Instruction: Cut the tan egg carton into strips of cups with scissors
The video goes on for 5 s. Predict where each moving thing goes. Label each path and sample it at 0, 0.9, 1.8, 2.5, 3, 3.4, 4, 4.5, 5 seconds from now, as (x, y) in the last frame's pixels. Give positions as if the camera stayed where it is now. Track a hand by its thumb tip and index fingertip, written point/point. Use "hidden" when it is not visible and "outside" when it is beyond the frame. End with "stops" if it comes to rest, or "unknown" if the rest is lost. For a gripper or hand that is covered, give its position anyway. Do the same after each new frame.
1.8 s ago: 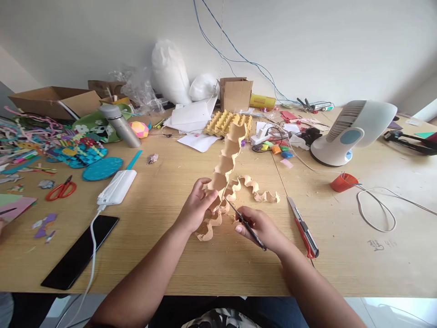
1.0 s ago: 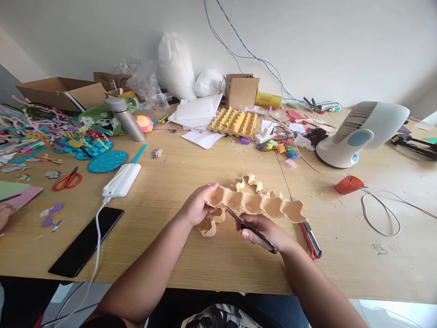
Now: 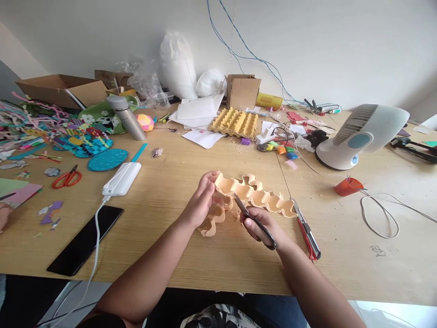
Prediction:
tan egg carton strip of five cups: (256, 197) (254, 198) (255, 198) (247, 187) (270, 187) (273, 187) (266, 183) (257, 183) (257, 187)
black scissors: (251, 218) (250, 217) (248, 219) (268, 204) (279, 207) (272, 213) (269, 211) (268, 207) (274, 200)
left hand: (218, 184)/(221, 177) (228, 190)/(225, 189) (227, 190)/(223, 189) (229, 195)/(221, 196) (243, 214)/(239, 205) (240, 209)/(237, 209) (241, 211)/(239, 214) (242, 212)/(239, 218) (239, 209)/(239, 214)
right hand: (243, 221)/(246, 226) (252, 209)/(242, 222) (244, 214)/(242, 225) (254, 203)/(258, 199) (261, 199)/(272, 198) (250, 207)/(267, 202) (247, 207)/(264, 201) (247, 209)/(261, 200) (261, 199)/(265, 194)

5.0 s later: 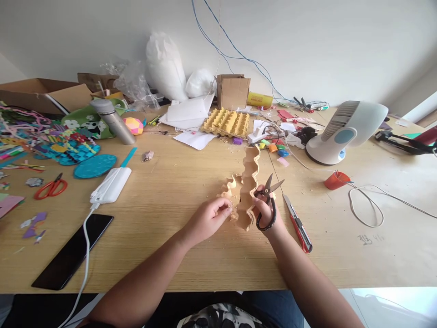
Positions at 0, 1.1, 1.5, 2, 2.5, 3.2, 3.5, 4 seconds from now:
tan egg carton strip of five cups: (249, 185) (208, 184) (202, 181) (190, 174) (203, 179) stops
black scissors: (265, 198) (259, 199) (256, 202) (242, 230) (237, 232) (237, 230) (236, 232) (236, 234)
left hand: (231, 208)/(232, 213) (209, 186)/(209, 177) (200, 185)/(197, 167) (186, 172)/(192, 165) (198, 175)/(207, 168) (201, 176)/(210, 171) stops
right hand: (252, 197)/(256, 191) (245, 199)/(255, 188) (248, 198)/(245, 194) (239, 241)/(233, 229) (241, 234)/(226, 238) (237, 235)/(228, 235) (234, 233)/(228, 239) (231, 236)/(227, 242)

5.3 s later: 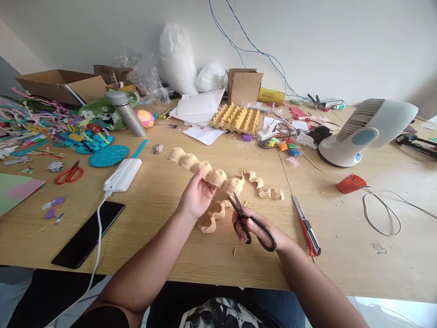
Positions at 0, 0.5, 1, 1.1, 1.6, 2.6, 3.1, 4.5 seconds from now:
tan egg carton strip of five cups: (204, 170) (208, 173) (210, 174) (210, 174) (209, 173) (216, 181) (241, 199) (208, 161)
black scissors: (245, 220) (243, 225) (243, 225) (243, 225) (241, 224) (266, 198) (288, 192) (250, 206)
left hand: (203, 168)/(206, 166) (207, 171)/(212, 169) (209, 172)/(214, 170) (210, 172)/(215, 170) (209, 171)/(211, 171) (221, 186)/(217, 180) unknown
right hand: (244, 221)/(235, 226) (240, 225)/(234, 229) (239, 225)/(235, 231) (238, 227)/(236, 233) (235, 227)/(236, 233) (255, 195)/(259, 192) (276, 189)/(280, 184) (241, 207)/(239, 202)

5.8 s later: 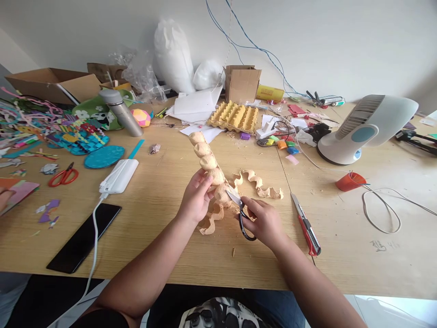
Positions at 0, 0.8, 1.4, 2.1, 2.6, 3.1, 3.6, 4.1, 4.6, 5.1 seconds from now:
tan egg carton strip of five cups: (211, 167) (205, 162) (205, 162) (205, 159) (207, 159) (208, 159) (209, 159) (211, 160) (213, 163) (217, 164)
left hand: (212, 175)/(212, 167) (212, 176)/(207, 166) (211, 175)/(206, 165) (213, 178)/(204, 162) (214, 180)/(206, 164) (218, 183)/(209, 163) (219, 183)/(209, 163) (221, 187)/(210, 165) (224, 191)/(212, 168) (225, 191)/(215, 168)
right hand: (237, 213)/(237, 202) (238, 210)/(239, 199) (243, 206)/(242, 196) (240, 216)/(236, 202) (240, 215)/(235, 200) (240, 214)/(237, 202) (238, 213)/(237, 205) stops

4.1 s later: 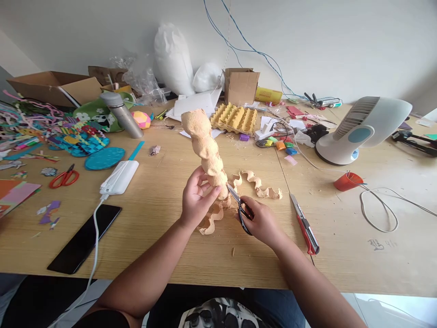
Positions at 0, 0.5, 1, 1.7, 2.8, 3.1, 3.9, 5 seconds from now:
tan egg carton strip of five cups: (211, 161) (213, 164) (216, 164) stops
right hand: (237, 214)/(238, 205) (237, 212)/(239, 205) (236, 212)/(241, 208) (238, 208)/(243, 208) (238, 211)/(242, 209) (238, 211)/(242, 208) (237, 210)/(242, 207) (238, 209)/(247, 210)

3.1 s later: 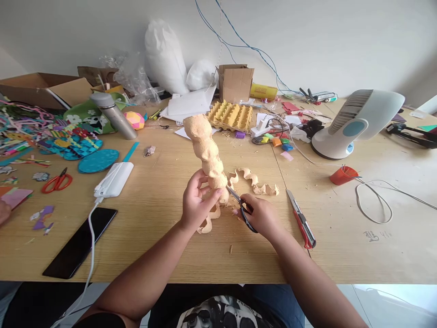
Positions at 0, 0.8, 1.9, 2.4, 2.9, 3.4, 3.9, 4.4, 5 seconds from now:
left hand: (221, 190)/(211, 170) (217, 186)/(210, 167) (222, 193)/(210, 172) (211, 181)/(205, 166) (215, 184)/(213, 169) (214, 183)/(215, 170) (215, 182)/(217, 172) (215, 182)/(221, 175) (209, 181)/(209, 168)

